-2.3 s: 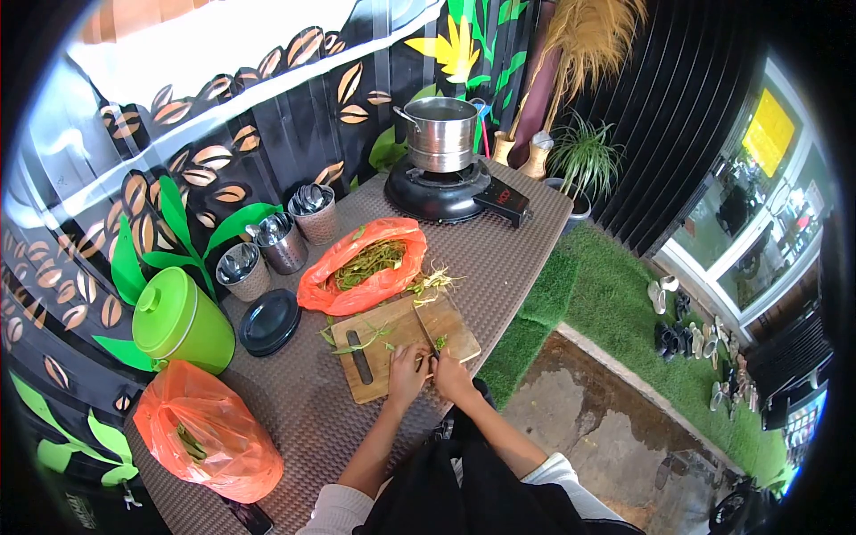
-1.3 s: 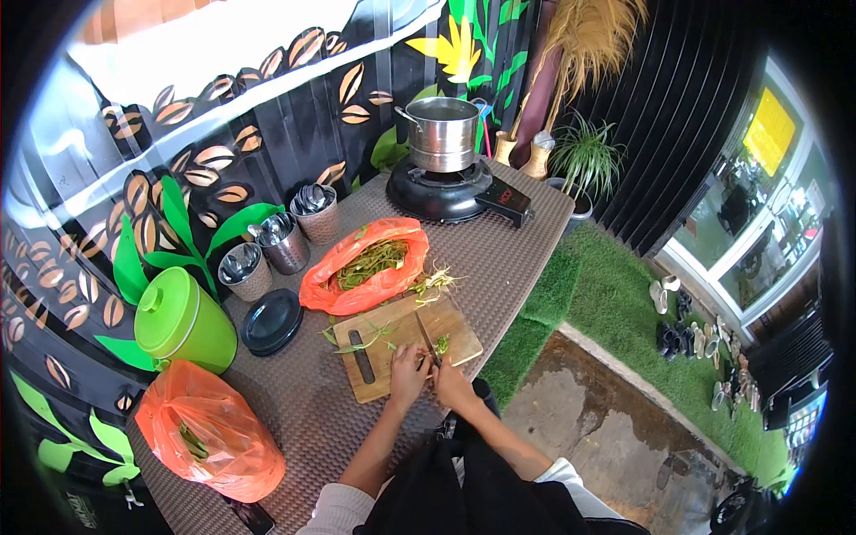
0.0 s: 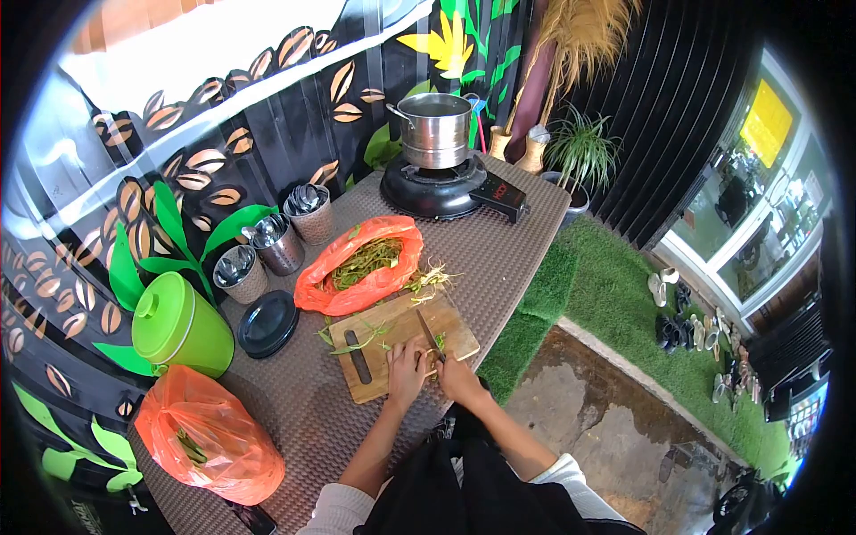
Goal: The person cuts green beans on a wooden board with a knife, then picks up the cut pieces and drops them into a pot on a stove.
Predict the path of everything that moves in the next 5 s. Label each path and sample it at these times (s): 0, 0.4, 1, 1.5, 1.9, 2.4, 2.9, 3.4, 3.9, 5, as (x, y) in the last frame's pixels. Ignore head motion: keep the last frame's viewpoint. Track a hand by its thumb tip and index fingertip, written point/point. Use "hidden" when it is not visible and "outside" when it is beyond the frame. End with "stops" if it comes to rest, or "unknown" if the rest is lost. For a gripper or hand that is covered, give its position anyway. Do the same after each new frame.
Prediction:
short green bean piece: (387, 346) (387, 346) (387, 346) (387, 346) (387, 346) (385, 348) (383, 349) (391, 352) (419, 353) (388, 376)
left hand: (424, 351)/(420, 334) (422, 351)/(419, 338) (424, 351)/(420, 345) (422, 352)/(417, 351) (420, 352)/(412, 349) (409, 343)/(404, 339) (385, 344)/(380, 342) (389, 340)/(390, 335) (423, 350)/(421, 347) (423, 353)/(423, 350)

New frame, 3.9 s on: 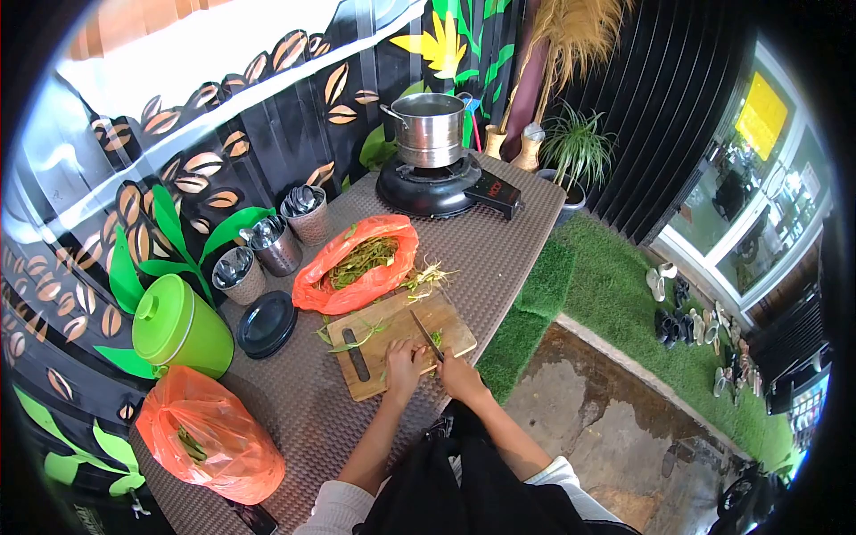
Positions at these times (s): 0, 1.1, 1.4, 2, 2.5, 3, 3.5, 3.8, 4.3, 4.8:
short green bean piece: (416, 349) (385, 372) (385, 372) (385, 372) (385, 372) (385, 372) (385, 372) (385, 372) hidden hidden
long green bean: (373, 329) (373, 329) (373, 329) (373, 329) (373, 329) (380, 327) (375, 331) (362, 326) (411, 344) (418, 349)
left hand: (420, 346)/(418, 344) (420, 350)/(420, 346) (419, 349)/(417, 347) (417, 349)/(416, 347) (398, 340)/(398, 334) (369, 334)/(368, 327) (369, 334)/(365, 329) (355, 327)/(359, 325) (403, 341)/(401, 339) (414, 350)/(416, 343)

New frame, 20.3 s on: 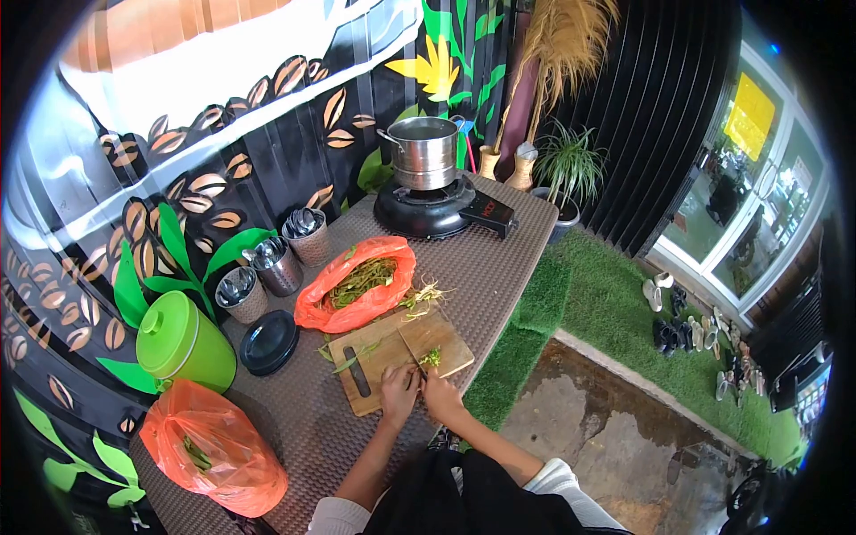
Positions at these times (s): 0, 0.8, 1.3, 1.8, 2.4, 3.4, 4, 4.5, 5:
left hand: (414, 370)/(413, 364) (413, 370)/(411, 364) (422, 361)/(418, 358) (420, 364)/(420, 361) (420, 364)/(419, 361) (420, 366)/(417, 363) (417, 364)/(416, 361) (386, 361)/(378, 360) (415, 366)/(414, 364)

